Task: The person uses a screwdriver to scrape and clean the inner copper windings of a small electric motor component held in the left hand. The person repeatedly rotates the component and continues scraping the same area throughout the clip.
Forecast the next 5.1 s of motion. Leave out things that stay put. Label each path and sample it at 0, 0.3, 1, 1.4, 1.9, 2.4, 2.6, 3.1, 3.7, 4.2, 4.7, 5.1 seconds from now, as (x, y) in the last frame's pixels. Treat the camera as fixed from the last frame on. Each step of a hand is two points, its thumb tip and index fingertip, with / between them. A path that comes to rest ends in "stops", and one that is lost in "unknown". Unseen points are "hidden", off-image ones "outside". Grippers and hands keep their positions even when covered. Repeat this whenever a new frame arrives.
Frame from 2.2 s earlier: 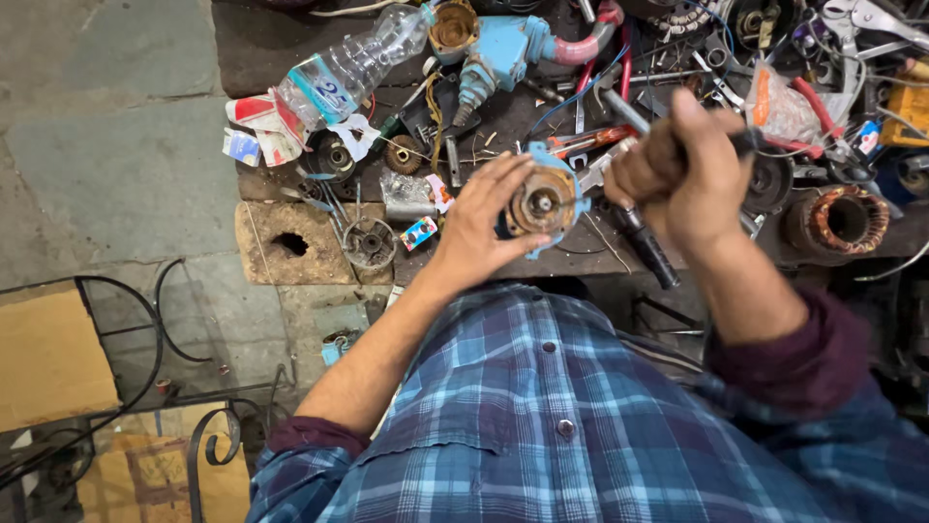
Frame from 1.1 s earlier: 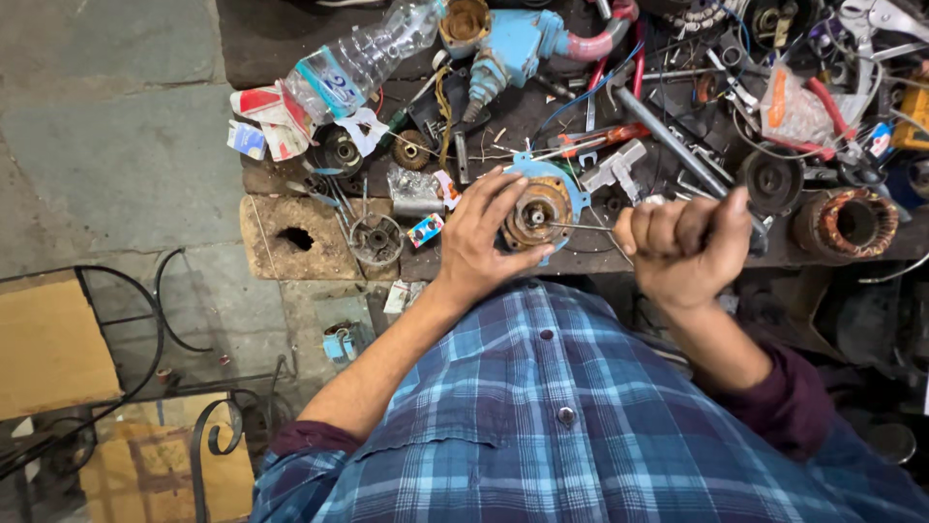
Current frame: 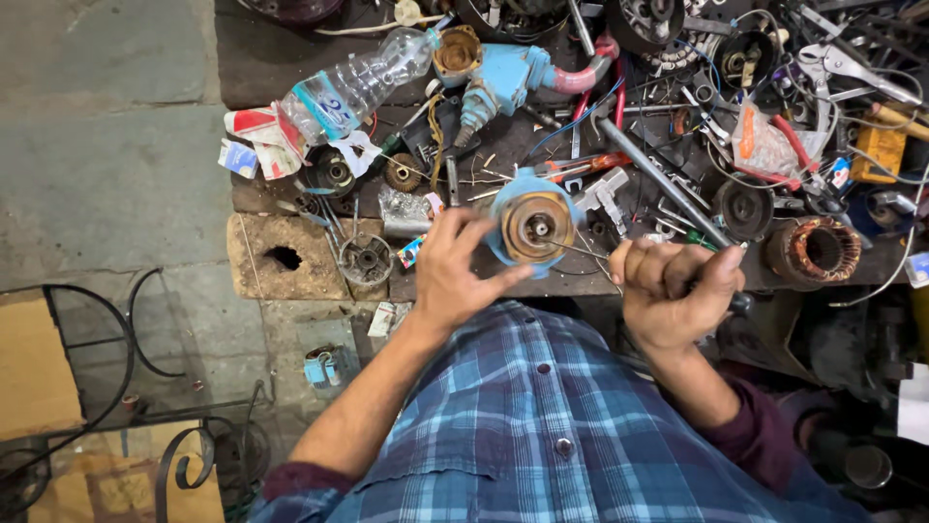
blue motor housing with rusty round flange: (536, 225) (531, 218) (537, 220) (539, 219) (529, 223) (539, 227) (538, 229) (535, 224) (534, 210) (527, 217) (530, 213) (528, 207)
screwdriver with black handle and yellow collar: (631, 264) (636, 245) (642, 252) (643, 231) (626, 218) (646, 240) (636, 236) (594, 290) (607, 292) (621, 223) (572, 295) (612, 291)
left hand: (529, 272)/(494, 221) (523, 263)/(481, 202) (526, 275)/(482, 227) (532, 258)/(509, 197) (522, 262)/(504, 196) (520, 258)/(526, 201) (518, 262)/(524, 203) (524, 265)/(511, 202) (531, 252)/(503, 201) (520, 258)/(512, 179) (522, 254)/(518, 179) (533, 253)/(506, 183)
right hand: (751, 257)/(683, 295) (751, 214)/(688, 269) (761, 228)/(694, 280) (760, 179)/(705, 246) (737, 161)/(684, 229) (770, 200)/(703, 259) (760, 187)/(697, 251) (683, 350)/(615, 340) (629, 324)/(615, 329) (681, 187)/(669, 239) (575, 338)/(576, 328) (585, 354)/(598, 329)

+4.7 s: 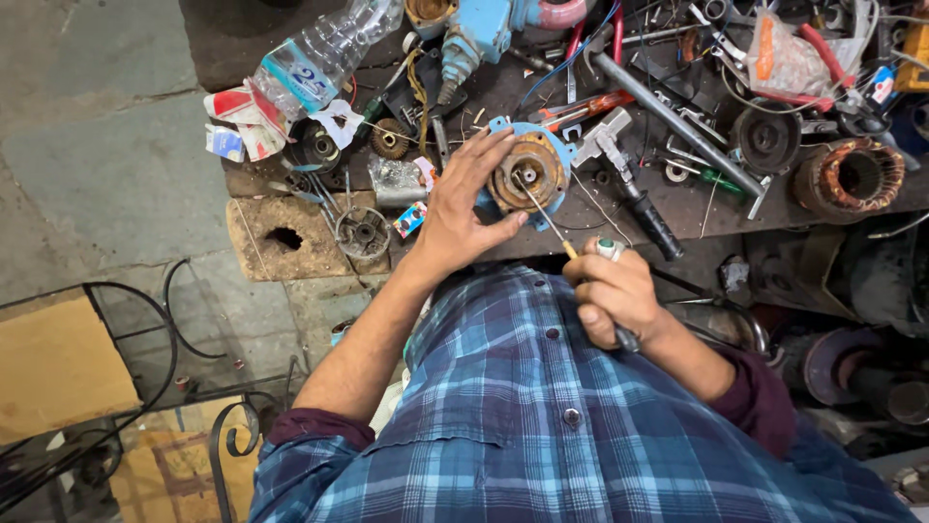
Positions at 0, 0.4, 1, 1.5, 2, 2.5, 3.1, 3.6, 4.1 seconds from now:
blue motor housing with rusty round flange: (527, 173) (525, 167) (532, 159) (530, 151) (532, 154) (526, 145) (517, 151) (523, 156) (517, 159)
screwdriver with black handle and yellow collar: (573, 257) (616, 250) (614, 209) (716, 195) (724, 198) (636, 171) (603, 175) (599, 206) (607, 168)
left hand: (523, 218)/(510, 137) (534, 216)/(497, 142) (520, 216)/(499, 161) (516, 219)/(504, 169) (512, 227)/(503, 175) (515, 202)/(482, 147) (523, 205)/(486, 123) stops
right hand: (577, 302)/(581, 292) (587, 318)/(604, 292) (671, 217)/(645, 251) (850, 197)/(761, 233) (852, 189)/(775, 237) (723, 163)/(686, 198) (670, 173)/(655, 211) (659, 236)/(639, 246) (690, 152)/(665, 198)

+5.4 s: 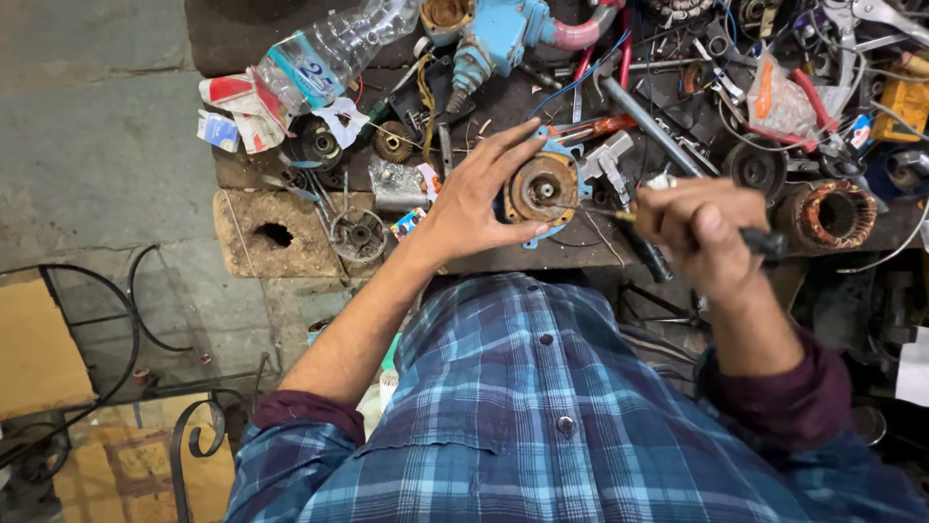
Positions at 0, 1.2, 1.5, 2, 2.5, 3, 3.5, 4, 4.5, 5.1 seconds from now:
screwdriver with black handle and yellow collar: (639, 219) (624, 236) (624, 234) (631, 181) (605, 254) (629, 194) (616, 249) (636, 207) (634, 162) (627, 215)
left hand: (542, 233)/(540, 138) (543, 229)/(528, 143) (542, 231)/(532, 147) (542, 236)/(538, 154) (552, 224)/(522, 146) (548, 232)/(530, 148) (554, 226)/(523, 149) (551, 232)/(527, 151) (552, 222)/(526, 141) (544, 233)/(535, 145)
right hand: (716, 212)/(693, 245) (715, 233)/(658, 266) (717, 216)/(668, 268) (706, 113)/(693, 186) (699, 277)/(637, 300) (710, 130)/(694, 205) (716, 269)/(646, 291) (713, 161)/(683, 233) (662, 92)/(675, 170) (726, 183)/(670, 240)

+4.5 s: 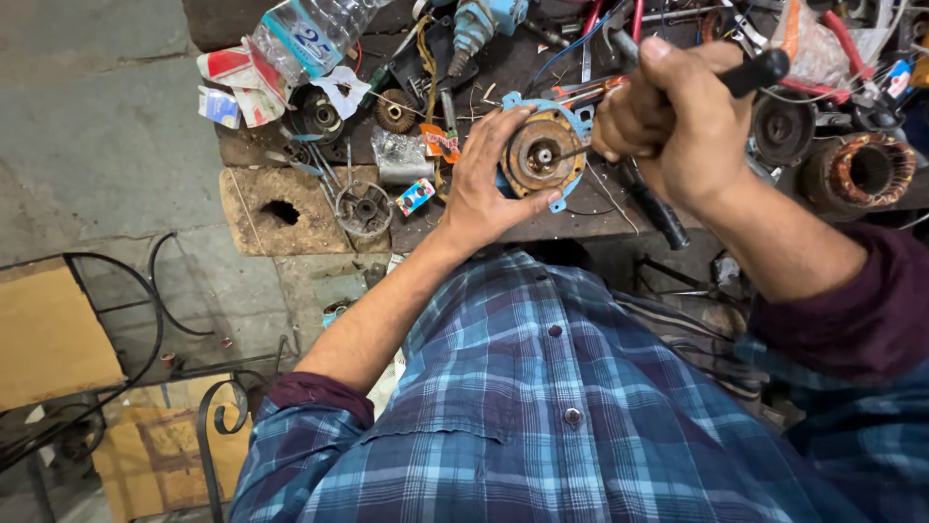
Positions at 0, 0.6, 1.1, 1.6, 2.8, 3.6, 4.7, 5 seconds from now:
screwdriver with black handle and yellow collar: (636, 126) (634, 186) (634, 190) (642, 179) (603, 216) (642, 138) (625, 199) (610, 195)
left hand: (556, 198)/(524, 111) (547, 209)/(533, 116) (554, 207)/(531, 118) (561, 200)/(533, 114) (568, 191)/(516, 113) (550, 206)/(543, 110) (566, 204)/(535, 109) (567, 181)/(511, 101)
right hand: (664, 43)/(683, 133) (742, 144)/(682, 211) (740, 161)/(678, 226) (758, 137)/(692, 207) (690, 249)/(622, 258) (714, 66)/(697, 149) (750, 192)/(659, 229) (721, 212)/(642, 236)

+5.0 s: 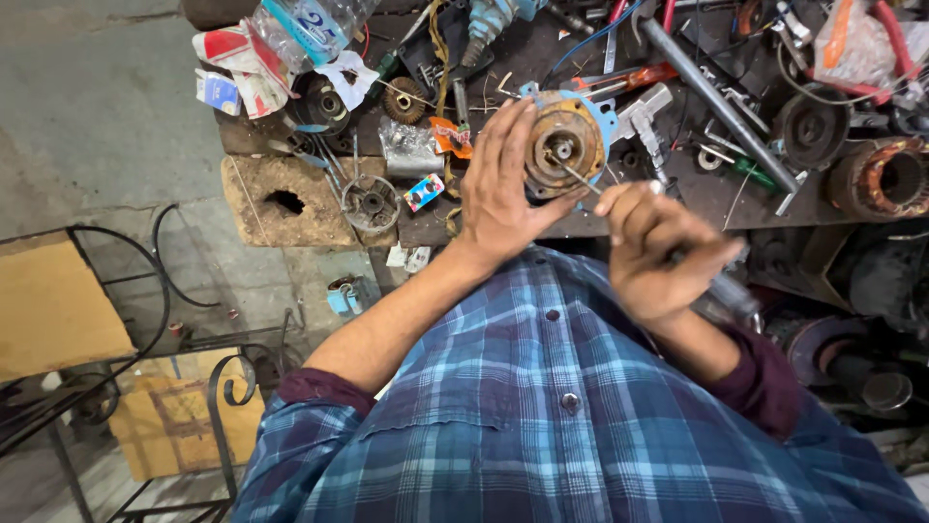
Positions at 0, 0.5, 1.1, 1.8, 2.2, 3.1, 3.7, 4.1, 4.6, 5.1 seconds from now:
blue motor housing with rusty round flange: (562, 145) (568, 147) (565, 142) (568, 138) (574, 130) (568, 148) (566, 146) (564, 143) (547, 145) (551, 146)
screwdriver with black handle and yellow collar: (627, 216) (587, 235) (750, 218) (615, 200) (609, 224) (738, 277) (717, 219) (724, 227) (682, 232) (702, 238)
left hand: (581, 192)/(528, 107) (574, 202)/(536, 106) (575, 188)/(537, 93) (568, 199)/(530, 105) (572, 189)/(533, 116) (557, 200)/(527, 137) (555, 196)/(523, 141) (550, 196)/(518, 140) (544, 197)/(511, 151) (543, 192)/(504, 146)
right hand: (746, 251)/(656, 260) (565, 285)/(587, 279) outside/(825, 261) (652, 276)/(629, 258) (553, 308)/(583, 279) (783, 353)/(724, 298) (725, 236)/(751, 237) (713, 236)/(729, 237) (687, 237)/(698, 229) (740, 287)/(710, 258)

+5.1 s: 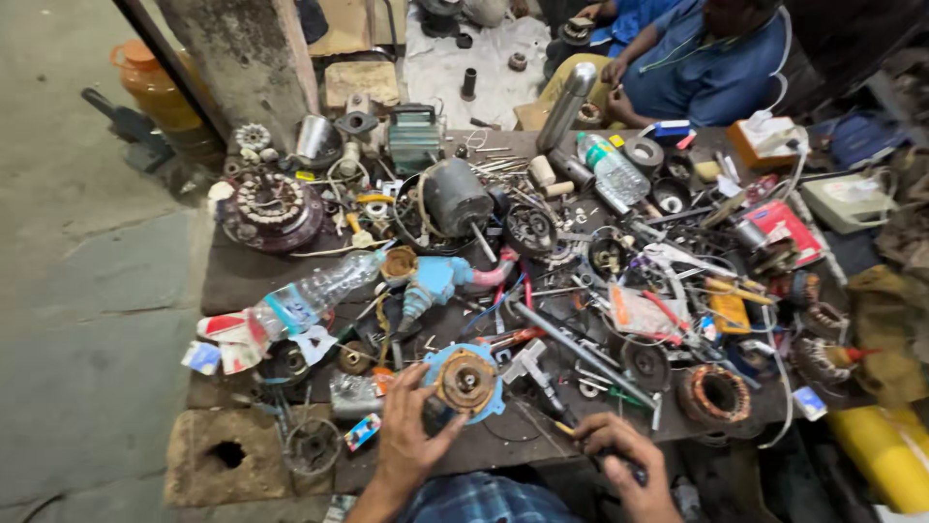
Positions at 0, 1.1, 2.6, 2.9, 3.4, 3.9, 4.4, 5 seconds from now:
blue motor housing with rusty round flange: (464, 384) (481, 395) (488, 382) (486, 377) (489, 388) (493, 397) stops
screwdriver with black handle and yellow collar: (570, 433) (550, 449) (582, 436) (552, 421) (538, 421) (565, 440) (528, 456) (527, 451)
left hand: (463, 415)/(434, 383) outside (497, 422)/(468, 350) (501, 423)/(471, 355) (515, 435)/(468, 384) (523, 440)/(473, 398) (517, 433)/(461, 395) (520, 445)/(468, 370)
right hand: (602, 462)/(586, 453) (570, 467)/(573, 469) (628, 431)/(602, 444) (588, 427)/(579, 443) (583, 451)/(583, 477) (646, 440)/(625, 480) outside/(555, 517) (546, 519)/(553, 508)

